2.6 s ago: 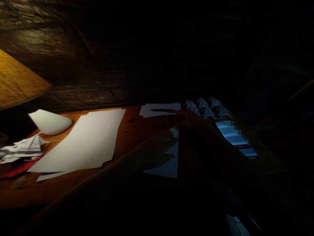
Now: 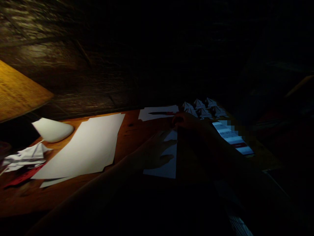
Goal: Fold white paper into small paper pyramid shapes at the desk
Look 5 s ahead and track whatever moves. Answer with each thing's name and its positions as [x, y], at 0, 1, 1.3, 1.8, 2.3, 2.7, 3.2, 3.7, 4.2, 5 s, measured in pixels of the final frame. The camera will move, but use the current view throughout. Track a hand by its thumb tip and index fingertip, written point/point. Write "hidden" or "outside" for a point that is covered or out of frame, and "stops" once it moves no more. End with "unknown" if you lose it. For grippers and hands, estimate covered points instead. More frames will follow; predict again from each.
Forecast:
left hand: [172, 155]/[175, 144] [172, 157]/[176, 142] [171, 155]/[175, 140] [169, 149]/[169, 136] [161, 137]/[165, 130] [161, 137]/[167, 130] [164, 137]/[165, 134] [160, 140]/[159, 142] [156, 144]/[155, 147] [157, 146]/[154, 148]
right hand: [176, 124]/[172, 124] [171, 123]/[167, 119] [172, 125]/[168, 123] [169, 128]/[168, 128] [172, 137]/[167, 129] stops

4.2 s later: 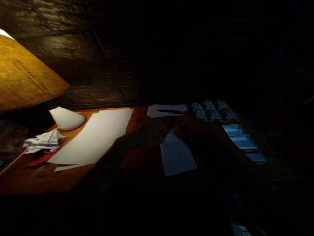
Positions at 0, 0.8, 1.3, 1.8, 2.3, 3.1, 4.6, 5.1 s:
left hand: [164, 141]/[163, 144] [164, 143]/[161, 145] [167, 139]/[167, 140] [166, 140]/[170, 138] [167, 140]/[170, 137] [167, 140]/[175, 130] [167, 138]/[170, 136] [163, 139]/[162, 142]

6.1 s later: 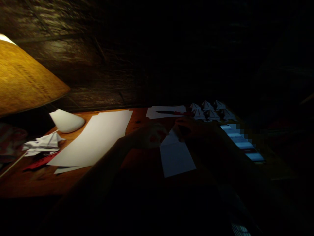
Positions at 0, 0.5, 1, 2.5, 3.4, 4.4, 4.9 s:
creased white paper strip: [175, 151] [175, 152] [175, 151] [170, 145] [168, 143] [157, 144] [157, 144]
left hand: [161, 144]/[159, 146] [161, 144]/[158, 146] [160, 144]/[157, 147] [168, 141]/[171, 128] [161, 129]/[170, 125] [158, 128]/[165, 121] [160, 127]/[164, 121]
right hand: [180, 142]/[173, 124] [179, 143]/[173, 123] [181, 142]/[173, 123] [175, 138]/[172, 120] [177, 134]/[172, 116] [183, 119]/[177, 112] [183, 119]/[177, 114]

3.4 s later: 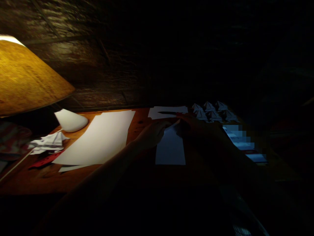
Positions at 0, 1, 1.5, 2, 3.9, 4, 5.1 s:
creased white paper strip: [170, 143] [159, 144] [159, 144] [159, 144] [171, 136] [174, 140] [172, 135]
left hand: [163, 129]/[172, 125] [161, 128]/[167, 121] [162, 127]/[167, 121] [164, 126]/[166, 121] [154, 111]/[156, 109] [157, 113]/[160, 115] [166, 123]/[163, 114]
right hand: [179, 134]/[174, 116] [185, 119]/[179, 112] [185, 119]/[179, 115] [183, 119]/[179, 121] [174, 128]/[170, 127] [175, 127]/[168, 123] [174, 125]/[173, 121]

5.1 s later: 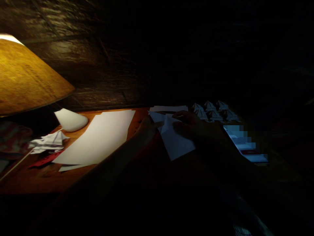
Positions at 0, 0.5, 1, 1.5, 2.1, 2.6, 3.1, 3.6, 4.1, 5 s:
creased white paper strip: [172, 134] [175, 143] [177, 152] [170, 140] [172, 136] [170, 138] [171, 140] [171, 137] [173, 121] [173, 132]
left hand: [166, 122]/[163, 113] [170, 128]/[167, 119] [173, 130]/[169, 131] [156, 112]/[158, 116] [159, 118]/[165, 111] [162, 119]/[161, 116] [168, 124]/[165, 121] [164, 120]/[162, 119] [145, 109]/[149, 112] [169, 129]/[167, 123]
right hand: [174, 125]/[173, 120] [172, 128]/[177, 131] [172, 132]/[175, 134] [176, 128]/[176, 130] [176, 120]/[176, 124] [173, 127]/[172, 126] [174, 125]/[171, 127] [173, 125]/[174, 127] [184, 114]/[185, 113] [192, 100]/[179, 114]

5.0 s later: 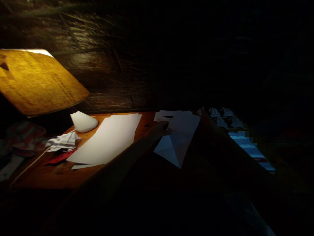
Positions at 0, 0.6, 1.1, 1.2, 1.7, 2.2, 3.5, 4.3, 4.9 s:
creased white paper strip: [179, 136] [178, 140] [177, 137] [177, 138] [176, 142] [177, 143] [176, 146] stops
left hand: [175, 134]/[173, 128] [172, 127]/[172, 126] [165, 122]/[169, 121] [165, 123]/[169, 122] [165, 121]/[169, 122] [165, 122]/[168, 122] [165, 127]/[166, 121] [166, 127]/[166, 121] [167, 126]/[167, 123]
right hand: [198, 106]/[185, 120] [180, 130]/[179, 130] [179, 130]/[180, 124] [179, 129]/[180, 124] [180, 131]/[182, 129] [180, 130]/[179, 123] [177, 133]/[173, 131] unknown

